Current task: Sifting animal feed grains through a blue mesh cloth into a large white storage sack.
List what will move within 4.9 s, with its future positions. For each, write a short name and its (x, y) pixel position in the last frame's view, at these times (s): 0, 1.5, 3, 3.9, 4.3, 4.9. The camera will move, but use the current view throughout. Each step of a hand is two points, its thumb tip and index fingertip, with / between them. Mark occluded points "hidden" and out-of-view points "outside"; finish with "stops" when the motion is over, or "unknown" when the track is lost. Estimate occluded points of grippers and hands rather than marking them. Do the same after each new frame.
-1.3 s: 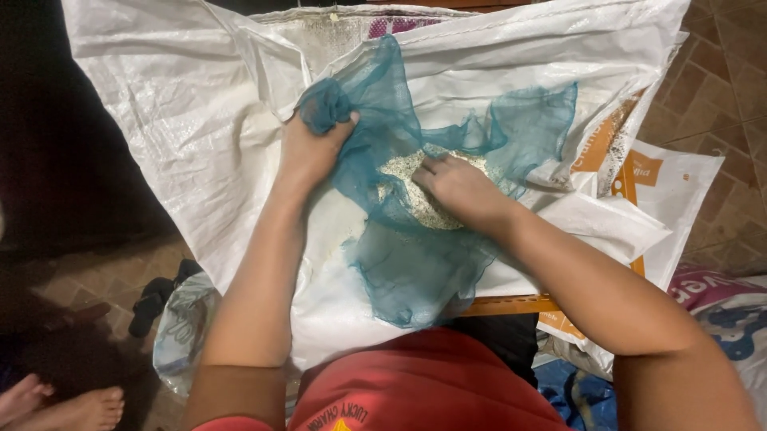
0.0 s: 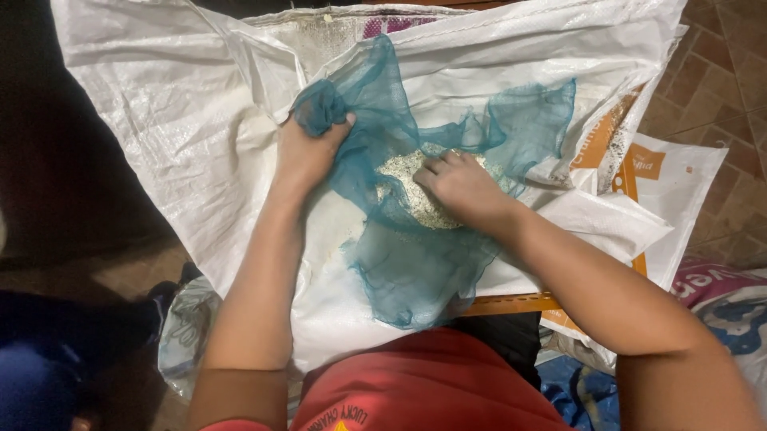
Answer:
pile of pale feed grains: (427, 190) (425, 192) (442, 180) (424, 190) stops
right hand: (422, 189)/(422, 179) (427, 192)/(444, 188) (413, 208)/(409, 195) (418, 193)/(419, 178) (417, 179)/(425, 177) (422, 176)/(432, 176)

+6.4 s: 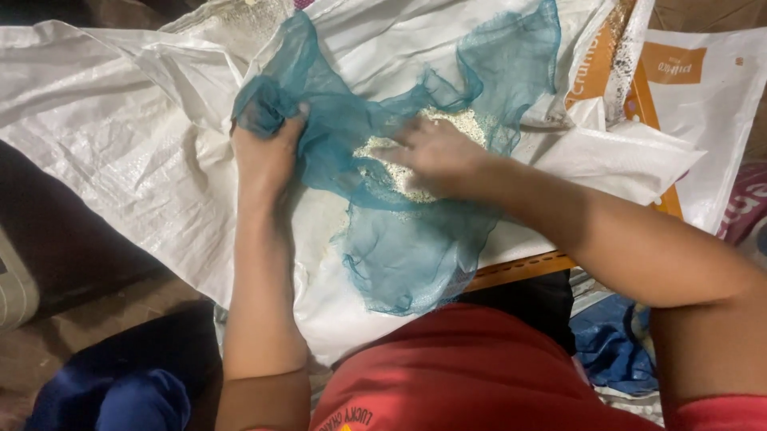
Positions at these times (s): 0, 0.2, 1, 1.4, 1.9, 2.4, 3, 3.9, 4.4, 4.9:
right hand: (407, 187)/(381, 159) (415, 176)/(388, 163) (425, 179)/(385, 153) (410, 143)/(429, 143) (443, 167)/(398, 143) (414, 154)/(430, 155) (420, 171)/(398, 166) (403, 172)/(397, 172) (405, 152)/(419, 149) (423, 166)/(397, 176)

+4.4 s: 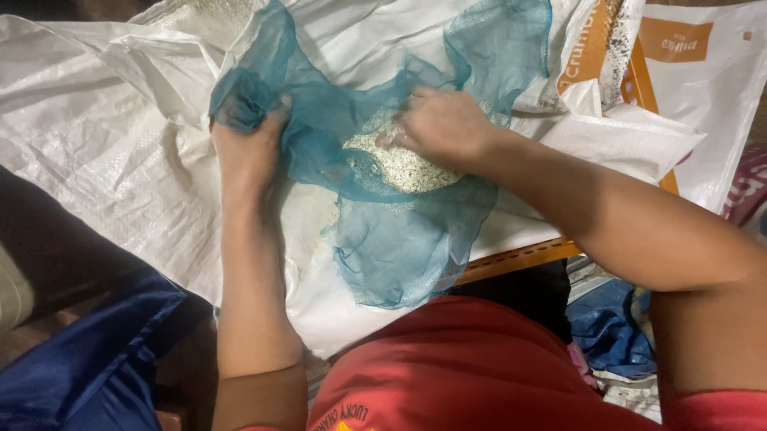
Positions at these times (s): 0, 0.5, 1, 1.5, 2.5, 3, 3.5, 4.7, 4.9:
pile of pale feed grains: (406, 154) (419, 136) (404, 145) (405, 148) (404, 153) (412, 149) (410, 154) (412, 145) (406, 150)
right hand: (394, 141)/(409, 138) (414, 155)/(388, 166) (421, 164)/(408, 118) (422, 166)/(387, 120) (397, 160)/(398, 139) (407, 150)/(407, 141) (399, 162)/(408, 138) (413, 154)/(394, 155) (398, 135)/(402, 138)

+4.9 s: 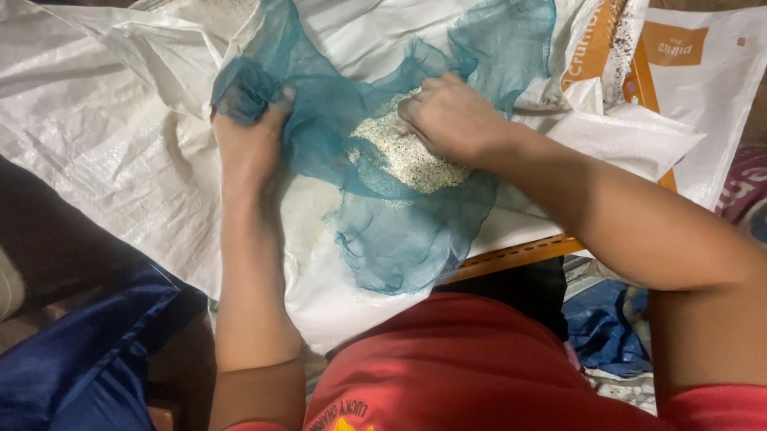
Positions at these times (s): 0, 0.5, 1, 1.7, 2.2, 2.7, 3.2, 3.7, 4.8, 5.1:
pile of pale feed grains: (411, 147) (415, 142) (412, 146) (411, 147) (419, 143) (417, 143) (413, 148) (423, 136) (408, 145) (410, 149)
left hand: (294, 86)/(283, 85) (296, 87)/(280, 74) (293, 86)/(279, 85) (294, 87)/(284, 86) (296, 86)/(281, 77) (293, 88)/(281, 91) (296, 86)/(281, 84) (292, 86)/(278, 91) (287, 89)/(277, 102) (287, 89)/(274, 105)
right hand: (404, 132)/(407, 135) (420, 151)/(409, 149) (397, 161)/(388, 140) (388, 157)/(402, 140) (419, 143)/(400, 144) (436, 159)/(378, 136) (399, 130)/(429, 139) (417, 183)/(380, 155) (470, 145)/(387, 128) (465, 143)/(407, 132)

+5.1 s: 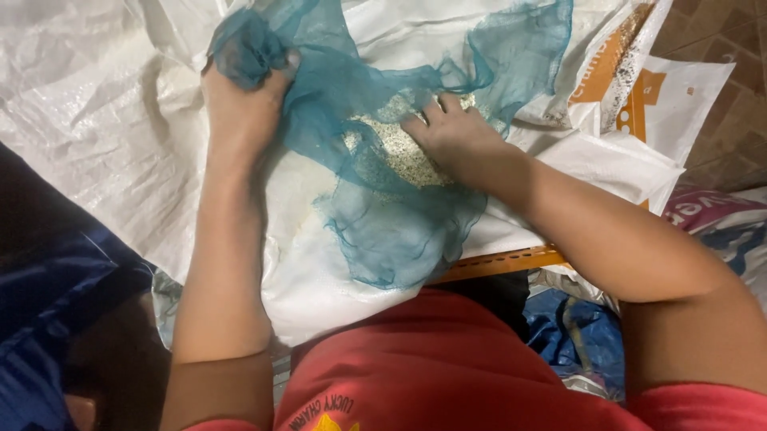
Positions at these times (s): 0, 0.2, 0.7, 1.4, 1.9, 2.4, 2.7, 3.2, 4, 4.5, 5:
pile of pale feed grains: (409, 141) (410, 142) (412, 144) (415, 141) (422, 131) (409, 146) (413, 143) stops
left hand: (291, 55)/(275, 70) (292, 52)/(282, 58) (295, 52)/(278, 64) (294, 54)/(280, 63) (295, 58)/(271, 35) (299, 56)/(274, 37) (295, 59)/(272, 38) (294, 65)/(273, 44) stops
right hand: (465, 143)/(408, 123) (425, 130)/(415, 112) (388, 127)/(449, 138) (387, 133)/(413, 140) (417, 169)/(390, 147) (400, 147)/(408, 139) (392, 147)/(411, 133) (410, 134)/(407, 129) (402, 133)/(404, 131) (392, 157)/(388, 133) (396, 134)/(410, 134)

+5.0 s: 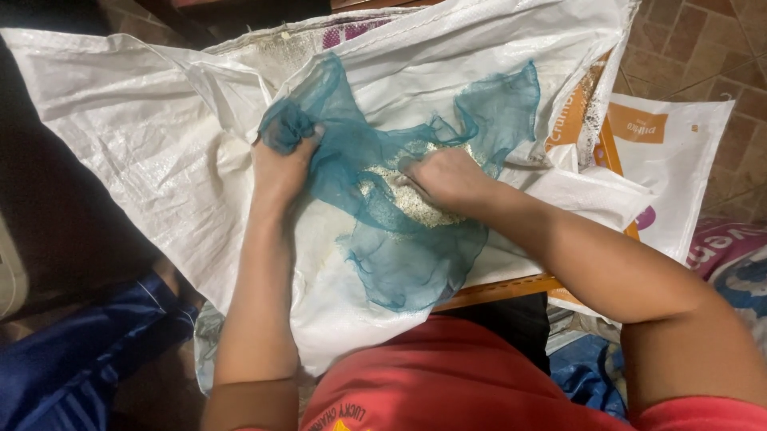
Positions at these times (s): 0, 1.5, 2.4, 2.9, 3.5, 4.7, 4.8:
blue mesh cloth: (392, 187) (391, 187) (390, 188) (387, 188) (387, 182) (390, 198) (388, 202)
pile of pale feed grains: (419, 188) (420, 191) (432, 182) (415, 193) (416, 190) (396, 182) (397, 185)
right hand: (403, 184)/(417, 183) (421, 181)/(426, 183) (392, 190)/(391, 197) (412, 201)/(410, 179) (495, 208)/(461, 191) (497, 180)/(480, 172) (503, 183)/(478, 171)

